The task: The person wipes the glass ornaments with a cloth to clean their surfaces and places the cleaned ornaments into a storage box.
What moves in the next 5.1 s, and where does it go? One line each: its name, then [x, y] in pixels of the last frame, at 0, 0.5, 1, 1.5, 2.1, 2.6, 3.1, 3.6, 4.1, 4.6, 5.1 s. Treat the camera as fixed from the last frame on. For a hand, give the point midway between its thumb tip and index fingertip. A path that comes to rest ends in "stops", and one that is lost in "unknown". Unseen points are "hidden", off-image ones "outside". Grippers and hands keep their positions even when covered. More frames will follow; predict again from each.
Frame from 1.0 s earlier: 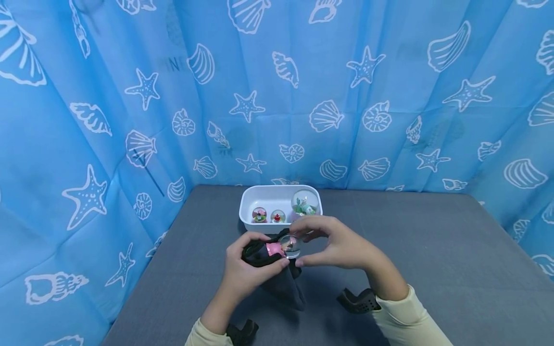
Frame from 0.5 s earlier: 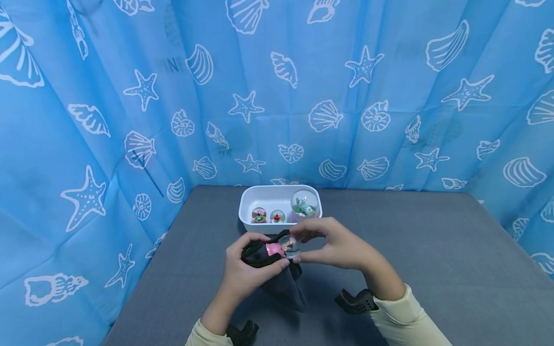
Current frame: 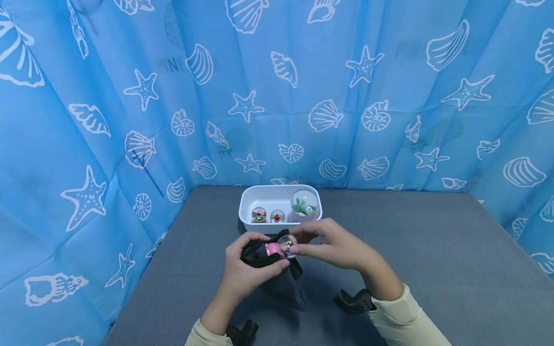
glass snow globe with pink base: [282, 247] [282, 246] [282, 246] [283, 246] [282, 246] [284, 245] [294, 232] [302, 221] [292, 210] [278, 193] [274, 196]
dark gray cleaning cloth: [277, 271] [276, 270] [276, 270] [276, 270] [276, 270] [275, 269] [273, 261] [277, 262] [263, 261] [245, 250] [278, 271]
left hand: [283, 251] [282, 250] [281, 249] [281, 249] [280, 249] [280, 249] [282, 249] [288, 253] [281, 256] [263, 255] [281, 259]
right hand: [294, 244] [294, 241] [296, 246] [295, 246] [294, 243] [295, 240] [304, 228] [313, 217] [298, 207] [278, 196] [274, 199]

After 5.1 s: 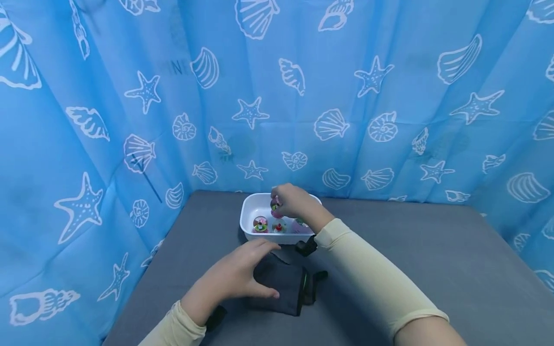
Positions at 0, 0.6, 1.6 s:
left hand: [285, 273] [284, 286] [285, 288]

